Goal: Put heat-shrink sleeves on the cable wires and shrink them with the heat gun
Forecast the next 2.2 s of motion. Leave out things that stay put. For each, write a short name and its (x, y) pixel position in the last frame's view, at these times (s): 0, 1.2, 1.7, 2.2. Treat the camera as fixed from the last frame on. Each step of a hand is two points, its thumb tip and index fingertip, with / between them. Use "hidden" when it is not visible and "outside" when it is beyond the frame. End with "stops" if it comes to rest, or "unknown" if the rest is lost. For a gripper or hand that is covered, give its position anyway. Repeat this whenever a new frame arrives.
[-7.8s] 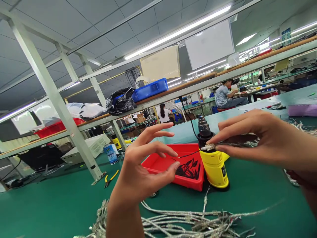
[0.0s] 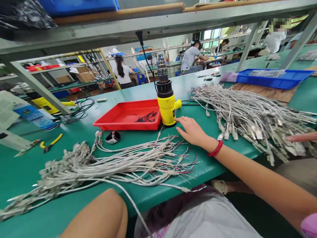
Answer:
grey cable with exposed wires: (130, 197) (130, 197) (130, 197) (185, 154)
right hand: (177, 128)/(174, 121) (207, 103)/(199, 101) unknown

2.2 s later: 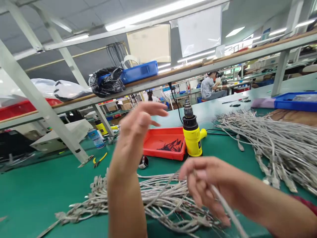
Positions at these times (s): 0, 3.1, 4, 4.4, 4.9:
grey cable with exposed wires: (218, 195) (155, 142) (164, 143) (163, 143) (162, 149)
left hand: (159, 114)/(174, 115) (150, 104)/(151, 124) (156, 103)/(162, 117) (165, 107)/(166, 125) (166, 114)/(161, 129)
right hand: (189, 176)/(176, 186) (163, 144)/(163, 142) (166, 121)/(168, 119) (167, 122)/(170, 116) (164, 128)/(164, 124)

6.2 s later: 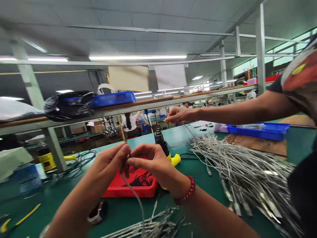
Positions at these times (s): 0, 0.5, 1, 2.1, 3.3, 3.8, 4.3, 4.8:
grey cable with exposed wires: (132, 190) (122, 198) (124, 209) (130, 206) hidden hidden (126, 195) (125, 205)
black heat-shrink sleeve: (129, 156) hidden hidden hidden hidden hidden hidden (137, 140)
left hand: (129, 146)/(127, 163) (129, 155)/(124, 171) (139, 164)/(138, 175) (138, 163)/(140, 170) unknown
right hand: (123, 170)/(130, 158) (131, 154)/(139, 147) (144, 140)/(151, 140) (142, 144)/(148, 142) (140, 183)/(129, 143) unknown

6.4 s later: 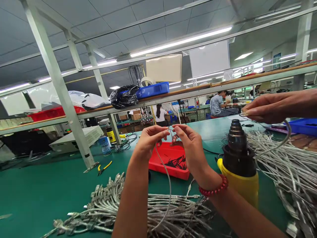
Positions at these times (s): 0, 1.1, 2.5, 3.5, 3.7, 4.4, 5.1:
grey cable with exposed wires: (166, 170) (169, 163) (166, 174) (164, 174) (164, 174) (165, 177) (164, 178)
left hand: (172, 132)/(168, 131) (175, 125)/(169, 124) (174, 133)/(166, 135) (172, 131)/(167, 132) (172, 132)/(169, 129) (172, 139)/(172, 137) (171, 140)/(171, 138)
right hand: (175, 127)/(171, 129) (169, 135)/(171, 143) (175, 126)/(172, 124) (167, 133)/(170, 132) (169, 132)/(172, 134) (174, 128)/(174, 131) (172, 129)/(174, 133)

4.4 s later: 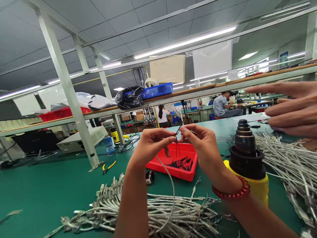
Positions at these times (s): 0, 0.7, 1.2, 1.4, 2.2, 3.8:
grey cable with exposed wires: (170, 177) (170, 178) (169, 181) (168, 181) (168, 180) (177, 165)
black heat-shrink sleeve: (179, 129) (178, 130) (176, 130) (176, 131) (170, 129) hidden
left hand: (177, 139)/(177, 137) (177, 140)/(176, 137) (174, 143)/(170, 138) (174, 147)/(163, 137) (173, 140)/(164, 135) (177, 129)/(174, 125)
right hand: (179, 128)/(180, 130) (178, 128)/(179, 133) (170, 137)/(171, 137) (170, 137)/(171, 139) (172, 135)/(174, 135) (175, 133)/(172, 137)

